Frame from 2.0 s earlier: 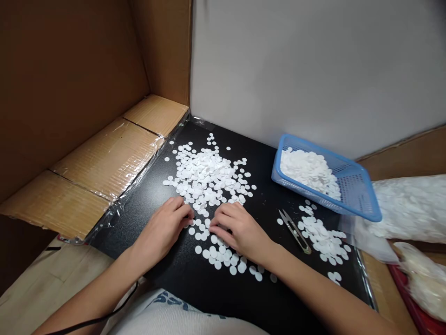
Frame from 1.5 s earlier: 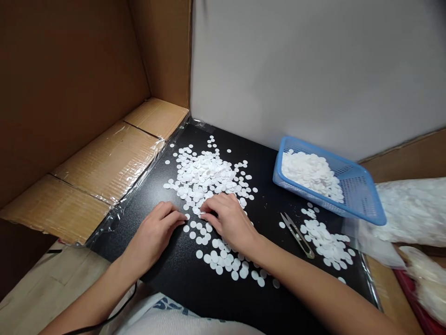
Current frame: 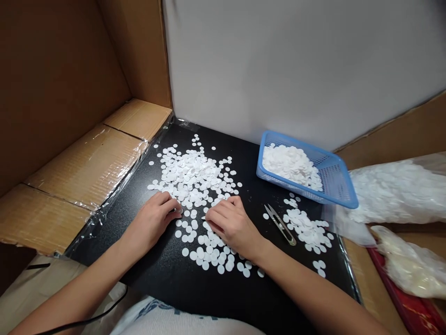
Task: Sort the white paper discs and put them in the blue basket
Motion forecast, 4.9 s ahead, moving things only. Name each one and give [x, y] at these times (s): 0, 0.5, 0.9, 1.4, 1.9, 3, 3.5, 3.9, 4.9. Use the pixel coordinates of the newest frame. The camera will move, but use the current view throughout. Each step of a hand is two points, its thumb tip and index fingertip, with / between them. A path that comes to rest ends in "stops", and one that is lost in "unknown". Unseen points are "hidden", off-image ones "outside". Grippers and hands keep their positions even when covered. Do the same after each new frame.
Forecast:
left hand: [178, 211]/[178, 214] [181, 212]/[181, 218] [177, 213]/[182, 219] [169, 225]/[173, 227] [156, 225]/[162, 225] [190, 274]/[203, 231] [195, 286]/[217, 229] [196, 285]/[220, 231] [204, 205]/[201, 211]
right hand: [210, 215]/[208, 224] [208, 215]/[205, 221] [209, 212]/[204, 216] [198, 216]/[196, 218] [186, 214]/[188, 220] [225, 216]/[221, 215] [231, 212]/[236, 220] [224, 223]/[218, 209] [214, 202]/[214, 206]

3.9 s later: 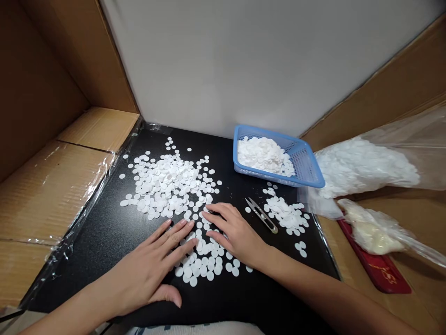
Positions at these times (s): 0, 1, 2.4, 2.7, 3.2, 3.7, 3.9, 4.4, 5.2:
handful of white paper discs: [206, 257] [206, 257] [207, 248] [213, 249] [209, 249] [206, 247] [203, 249] [207, 241] [188, 240]
left hand: [184, 307]/[202, 242] [185, 216]/[183, 222] [200, 260]/[209, 219] [195, 277]/[211, 229] [210, 266]/[219, 219] [197, 226]/[211, 209] [210, 239]/[216, 217] [203, 210]/[215, 218] [203, 203]/[217, 221]
right hand: [208, 231]/[199, 217] [195, 210]/[196, 214] [219, 254]/[217, 216] [229, 274]/[240, 218] [194, 280]/[226, 221] [198, 283]/[229, 223] [184, 284]/[215, 223] [213, 259]/[223, 225] [147, 275]/[179, 227]

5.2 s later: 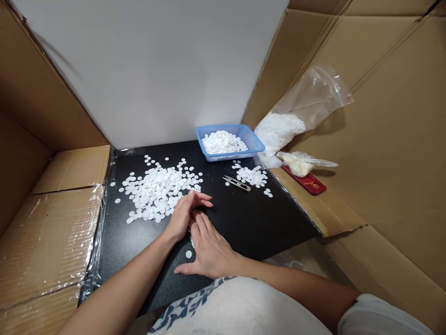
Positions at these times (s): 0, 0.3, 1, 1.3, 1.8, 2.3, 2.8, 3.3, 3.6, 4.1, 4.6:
handful of white paper discs: [196, 233] [194, 224] [199, 215] [217, 133] hidden hidden hidden hidden hidden hidden hidden
left hand: [195, 188]/[210, 199] [195, 190]/[206, 199] [183, 187]/[198, 195] [216, 226]/[220, 216] [206, 229]/[210, 234] [215, 189]/[222, 183] [189, 202]/[188, 185] [194, 211]/[190, 186] [196, 212]/[192, 186] [199, 221]/[204, 208] [201, 217]/[205, 214]
right hand: [175, 268]/[185, 221] [183, 228]/[181, 219] [185, 204]/[195, 211] [209, 129]/[212, 135] [205, 164]/[206, 169] [205, 149]/[208, 170] [215, 135]/[219, 141] [204, 205]/[193, 199] [213, 210]/[202, 209] [205, 203]/[202, 207] [210, 192]/[206, 197]

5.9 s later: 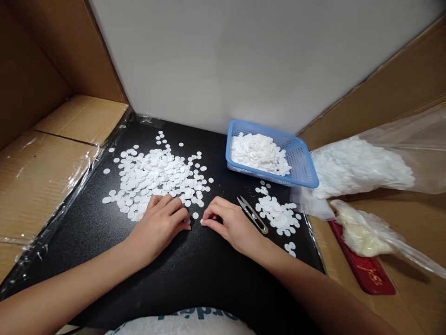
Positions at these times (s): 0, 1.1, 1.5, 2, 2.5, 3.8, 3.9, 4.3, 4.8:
single white paper disc: [203, 222] [202, 223] [202, 230] [182, 248] stops
left hand: [189, 218]/[186, 222] [187, 213]/[190, 217] [186, 212]/[189, 217] [185, 207]/[190, 213] [194, 210]/[194, 212] [168, 212]/[166, 212] [168, 212]/[168, 213] [168, 235]/[170, 235] [163, 214]/[159, 214]
right hand: [203, 220]/[205, 223] [203, 223]/[205, 231] [204, 229]/[203, 238] [220, 237]/[206, 223] [222, 210]/[216, 199] [183, 220]/[187, 226] [185, 220]/[189, 225] [189, 208]/[192, 212] [188, 211]/[190, 215]

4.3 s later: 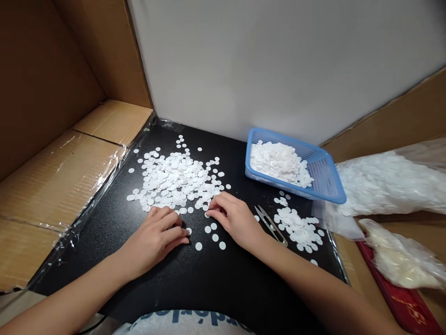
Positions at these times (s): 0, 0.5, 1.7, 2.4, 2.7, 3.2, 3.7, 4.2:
left hand: [188, 235]/[190, 235] [182, 214]/[179, 213] [171, 232]/[166, 231] [164, 232]/[164, 230] [163, 231]/[164, 233] [159, 236]/[158, 240] [138, 230]/[146, 232] [153, 238]/[163, 225]
right hand: [208, 210]/[211, 214] [207, 213]/[209, 218] [184, 228]/[187, 231] [178, 221]/[179, 221] [173, 216]/[179, 220] [185, 220]/[185, 222] [179, 222]/[181, 229] [171, 223]/[175, 228]

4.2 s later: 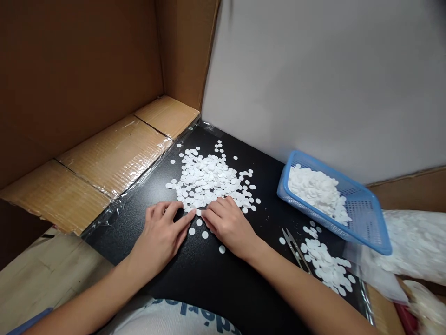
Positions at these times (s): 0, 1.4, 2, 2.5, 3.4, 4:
left hand: [185, 222]/[195, 213] [194, 274]/[206, 251] [182, 214]/[188, 211] [180, 224]/[181, 227] [186, 218]/[188, 221] [175, 215]/[179, 220]
right hand: [203, 213]/[204, 219] [205, 215]/[203, 218] [191, 218]/[194, 223] [208, 218]/[211, 223] [194, 221]/[193, 222] [193, 211]/[188, 214]

